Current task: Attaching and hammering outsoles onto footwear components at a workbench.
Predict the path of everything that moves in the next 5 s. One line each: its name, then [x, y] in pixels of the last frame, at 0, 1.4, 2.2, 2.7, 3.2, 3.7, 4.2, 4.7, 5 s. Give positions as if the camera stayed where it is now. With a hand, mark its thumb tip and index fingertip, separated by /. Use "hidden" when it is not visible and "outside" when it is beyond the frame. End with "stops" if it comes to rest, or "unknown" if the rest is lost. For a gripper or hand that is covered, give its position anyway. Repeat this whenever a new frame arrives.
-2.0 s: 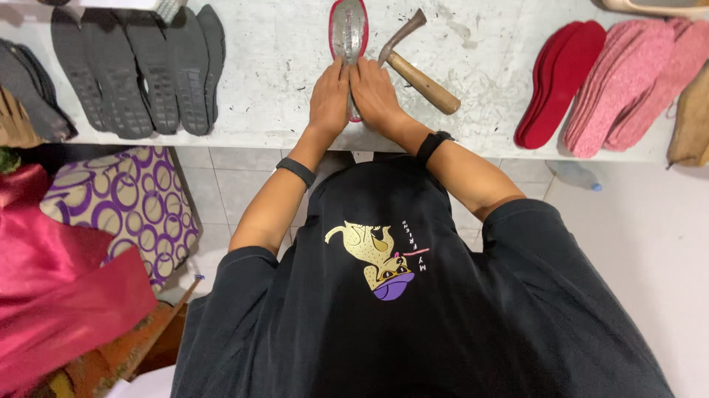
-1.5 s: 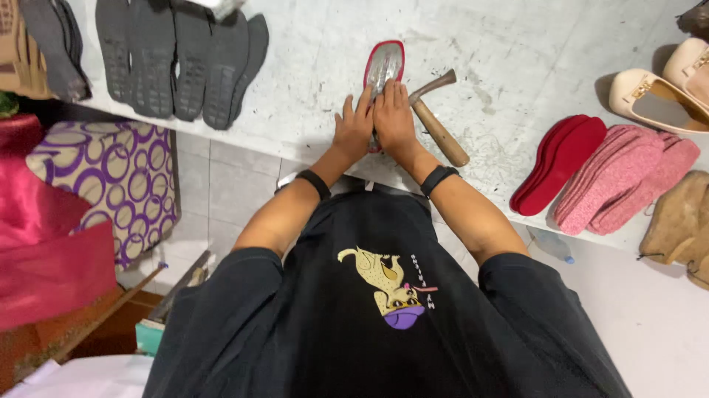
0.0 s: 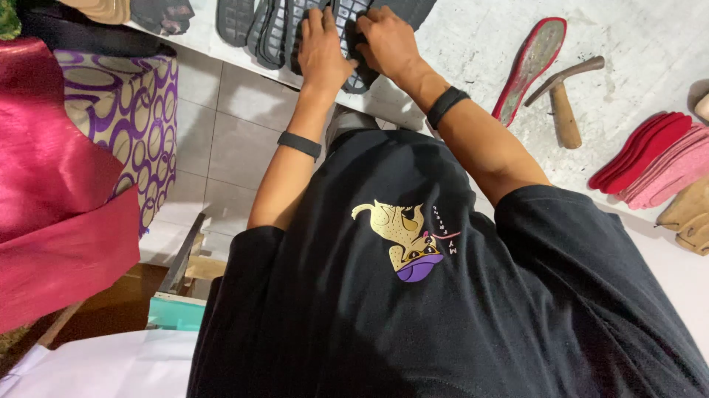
red-edged insole: [528, 70] [528, 70] [528, 70] [533, 85] [553, 91] [537, 83] [541, 85] [542, 87] [535, 90]
black rubber outsole: [352, 24] [404, 32] [528, 84] [539, 88] [556, 92] [538, 87] [537, 86] [538, 88] [530, 89]
left hand: [351, 58]/[328, 8] [382, 18]/outside [516, 81]/[535, 51] [541, 81]/[538, 56] [569, 74]/[568, 67] [539, 75]/[543, 55] [528, 76]/[538, 55] [533, 91]/[562, 46] [517, 87]/[550, 45]
right hand: [362, 49]/[363, 33] [416, 67]/[427, 52] [528, 120]/[539, 112] [540, 125]/[552, 116] [538, 126]/[565, 111] [535, 120]/[555, 101] [544, 117]/[563, 97] [533, 122]/[553, 98] [539, 110]/[555, 91]

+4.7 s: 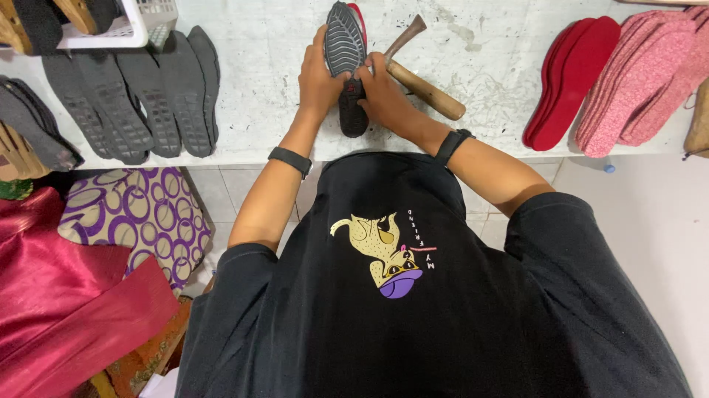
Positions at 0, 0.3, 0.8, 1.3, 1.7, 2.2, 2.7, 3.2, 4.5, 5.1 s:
red-edged insole: [353, 66] [357, 69] [356, 66] [357, 67] [357, 70] [355, 65] [356, 54] [355, 41] [321, 63] [301, 66]
black rubber outsole: [349, 70] [350, 72] [349, 69] [348, 72] [348, 77] [348, 75] [350, 63] [348, 53] [308, 77] [283, 84]
wooden-handled hammer: [419, 84] [419, 84] [419, 84] [419, 84] [419, 84] [419, 84] [419, 84] [419, 84] [412, 50] [431, 51]
left hand: [351, 74]/[324, 25] [346, 74]/[325, 26] [354, 106]/[340, 25] [350, 104]/[332, 25] [347, 109]/[335, 25] [347, 106]/[337, 23] [349, 52]/[319, 1] [333, 29]/[339, 19] [317, 64]/[327, 38] [292, 72]/[305, 55]
right hand: [362, 106]/[358, 76] [363, 91]/[353, 69] [362, 100]/[350, 42] [360, 92]/[350, 38] [353, 80]/[349, 33] [354, 70]/[346, 21] [358, 77]/[349, 18] [357, 75]/[357, 49] [406, 77]/[415, 54] [414, 74]/[414, 65]

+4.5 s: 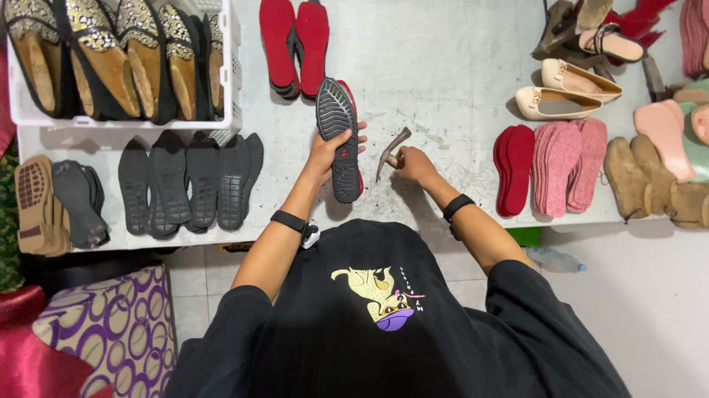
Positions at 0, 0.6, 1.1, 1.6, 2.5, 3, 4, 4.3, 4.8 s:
red-edged insole: [347, 139] [334, 138] [379, 144] [374, 141] [364, 133] [369, 120] [369, 129] stops
black rubber outsole: [341, 140] [326, 141] [368, 144] [363, 142] [355, 132] [361, 121] [364, 131] stops
wooden-handled hammer: [397, 158] [415, 143] [402, 159] [397, 139] [420, 141] [429, 139] [398, 147] stops
left hand: [350, 130]/[356, 121] [335, 132]/[342, 127] [380, 143]/[382, 138] [382, 143]/[384, 141] [372, 139]/[376, 134] [380, 128]/[383, 117] [378, 141]/[376, 138] [384, 138]/[377, 139] [384, 142]/[380, 138]
right hand: [393, 173]/[399, 159] [406, 151]/[406, 148] [396, 162]/[382, 144] [394, 148]/[380, 123] [406, 151]/[407, 136] [418, 152]/[419, 145] [396, 156]/[384, 139] stops

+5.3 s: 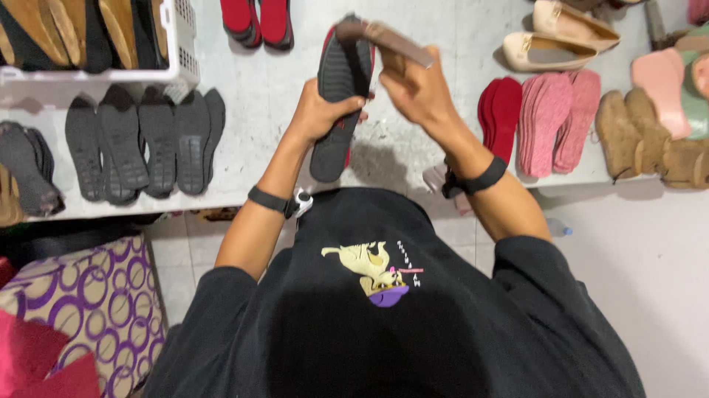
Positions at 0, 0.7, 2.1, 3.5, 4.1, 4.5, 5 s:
red-edged insole: [347, 95] [347, 82] [341, 85] hidden [336, 85] [346, 86] [359, 92]
black rubber outsole: [340, 97] [340, 84] [342, 85] [326, 90] [330, 89] [338, 93] [349, 98]
wooden-handled hammer: [390, 53] [393, 100] [369, 126] [380, 178] [403, 145] [407, 117] [411, 89]
left hand: [362, 99]/[364, 86] [317, 53]/[358, 52] [302, 52]/[360, 71] [301, 55]/[342, 58] [300, 63]/[346, 43] [335, 70]/[346, 68] [354, 84]/[355, 81]
right hand: [389, 69]/[382, 44] [388, 118]/[387, 103] [335, 155]/[362, 124] [363, 167]/[376, 173] [387, 141]/[393, 147] [387, 113]/[393, 115] [395, 86]/[400, 86]

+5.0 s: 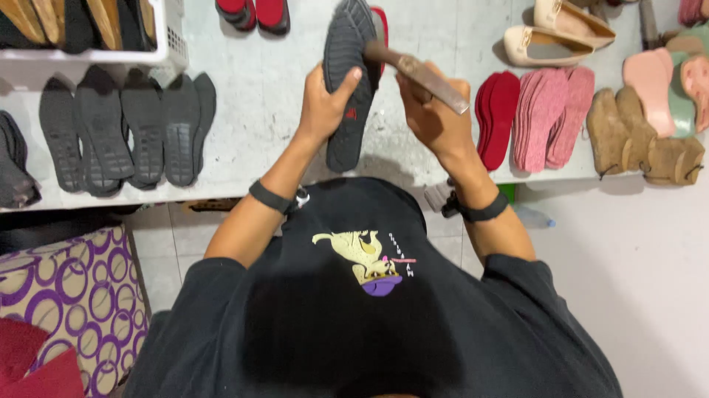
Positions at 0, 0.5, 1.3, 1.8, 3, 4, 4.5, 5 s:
red-edged insole: [361, 80] [368, 98] [372, 87] hidden hidden [365, 95] [361, 99] [366, 104]
black rubber outsole: [350, 85] [357, 103] [361, 90] [349, 80] hidden [355, 101] [352, 103] [356, 107]
wooden-handled hammer: [418, 80] [412, 77] [399, 103] [419, 92] [383, 168] [419, 97] [390, 109] [410, 90]
left hand: [357, 71]/[357, 68] [367, 86]/[345, 44] [369, 84]/[352, 34] [343, 58]/[311, 17] unknown
right hand: [401, 76]/[406, 76] [401, 62]/[404, 62] [391, 100]/[388, 93] [402, 95]/[410, 101] [370, 167]/[391, 173] [414, 90]/[424, 101] [387, 96]/[396, 93] [398, 81]/[401, 82]

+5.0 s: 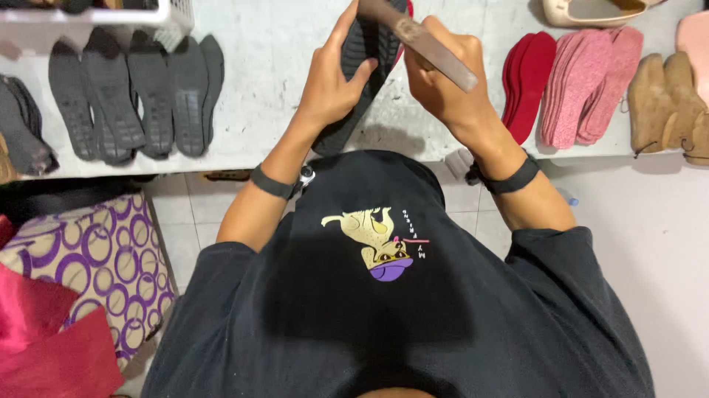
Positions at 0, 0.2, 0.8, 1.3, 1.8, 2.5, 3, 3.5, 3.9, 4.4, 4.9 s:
red-edged insole: [370, 64] [366, 55] hidden hidden hidden [361, 47] [368, 54] [373, 69] [361, 56] [342, 50] hidden
black rubber outsole: [359, 69] [352, 63] [347, 55] [345, 44] [350, 46] [356, 50] [362, 60] [366, 74] [353, 60] [336, 50] [330, 35]
wooden-handled hammer: [419, 46] [445, 17] [419, 68] [400, 111] [395, 112] [395, 103] [414, 88] [412, 55] [442, 20] [404, 76] [382, 106]
left hand: [371, 56]/outside [368, 52]/[347, 3] [352, 27]/[341, 2] [340, 2]/outside unknown
right hand: [405, 35]/[408, 36] [412, 23]/[411, 18] [411, 74]/[423, 82] [395, 112]/[404, 118] [390, 122]/[380, 113] [387, 102]/[402, 104] [406, 81]/[414, 87] [403, 55]/[399, 50] [409, 27]/[411, 24] [400, 77]/[414, 85] [377, 117]/[388, 118]

